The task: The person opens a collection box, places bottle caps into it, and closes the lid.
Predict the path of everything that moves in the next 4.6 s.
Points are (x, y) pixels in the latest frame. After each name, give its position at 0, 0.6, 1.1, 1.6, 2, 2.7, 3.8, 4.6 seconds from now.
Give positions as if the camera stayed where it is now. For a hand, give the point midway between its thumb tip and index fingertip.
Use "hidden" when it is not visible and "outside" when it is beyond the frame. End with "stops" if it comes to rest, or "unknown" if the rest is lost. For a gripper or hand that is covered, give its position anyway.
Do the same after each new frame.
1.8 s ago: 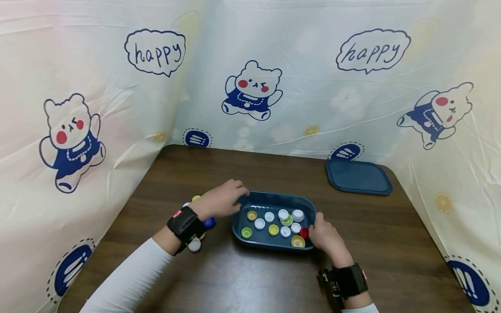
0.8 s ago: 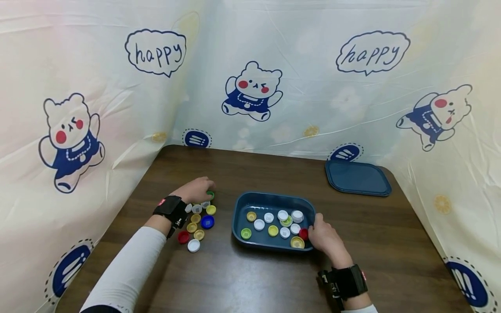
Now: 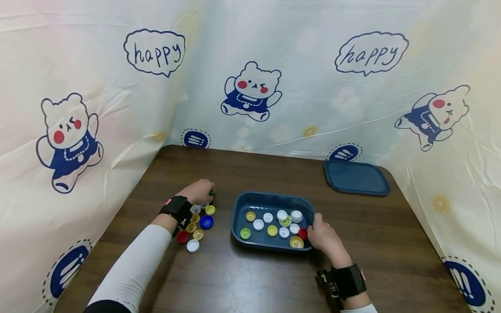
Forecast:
dark green bottle cap: (211, 193) (220, 189) (232, 195) (245, 211) (244, 214) (243, 221) stops
left hand: (205, 197) (214, 192) (228, 198) (241, 212) (244, 217) (229, 199) (190, 201) (191, 204)

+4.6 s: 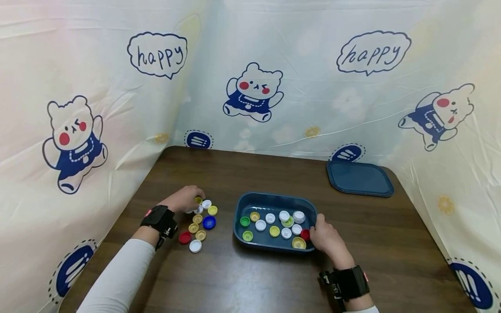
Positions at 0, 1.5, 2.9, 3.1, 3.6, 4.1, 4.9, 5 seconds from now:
yellow bottle cap: (198, 200) (255, 214) (283, 243) stops
white bottle cap: (189, 211) (189, 211) (189, 211) (189, 211) (189, 211) (190, 207) (204, 197) (213, 197)
left hand: (194, 204) (250, 215) (212, 200) (202, 201) (187, 208) (186, 210) (201, 202) (209, 202)

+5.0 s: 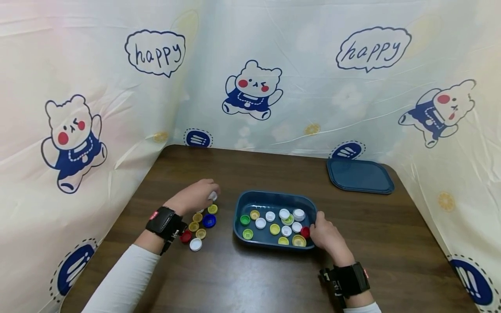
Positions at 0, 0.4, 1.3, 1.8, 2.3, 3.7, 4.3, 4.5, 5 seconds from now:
white bottle cap: (213, 196) (247, 208) (264, 235) stops
white bottle cap: (207, 202) (207, 202) (207, 202) hidden hidden (210, 200) (231, 194) (242, 200) (256, 205)
left hand: (209, 200) (241, 213) (262, 227) (241, 207) (209, 198) (205, 202) (226, 198) (237, 203) (252, 210)

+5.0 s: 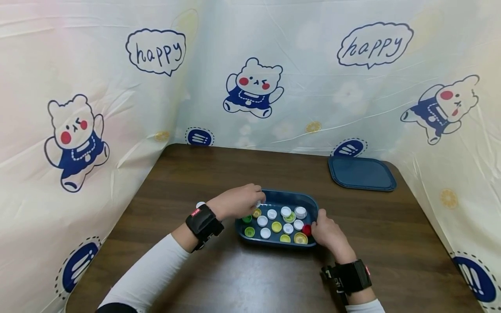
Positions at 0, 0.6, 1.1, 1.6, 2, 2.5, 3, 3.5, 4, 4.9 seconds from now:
white bottle cap: (258, 203) (274, 205) stops
white bottle cap: (200, 204) (200, 204) (200, 204) (200, 204) (203, 205) (204, 204) (213, 197) (237, 191) (261, 197) (263, 206)
left hand: (254, 208) (250, 199) (213, 196) (201, 204) (201, 206) (199, 207) (208, 200) (234, 195) (256, 199) (257, 197)

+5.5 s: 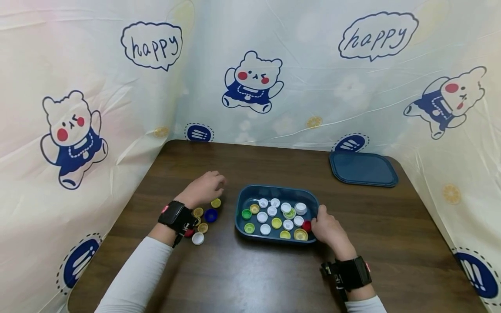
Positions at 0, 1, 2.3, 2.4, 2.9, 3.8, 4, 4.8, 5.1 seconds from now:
yellow bottle cap: (216, 203) (217, 199) (249, 198) (250, 198) (253, 207) stops
left hand: (217, 189) (212, 201) (245, 203) (246, 202) (233, 194) (198, 206) (197, 209) (196, 213) (195, 214)

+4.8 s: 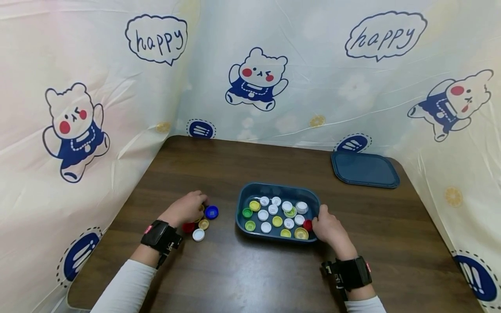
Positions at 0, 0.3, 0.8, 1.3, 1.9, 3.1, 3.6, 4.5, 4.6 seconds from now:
gold bottle cap: (202, 208) (202, 207) (204, 204) (216, 197) (241, 198) (263, 214) stops
left hand: (198, 210) (197, 211) (198, 208) (212, 201) (237, 201) (241, 202) (215, 200) (211, 214) (211, 213)

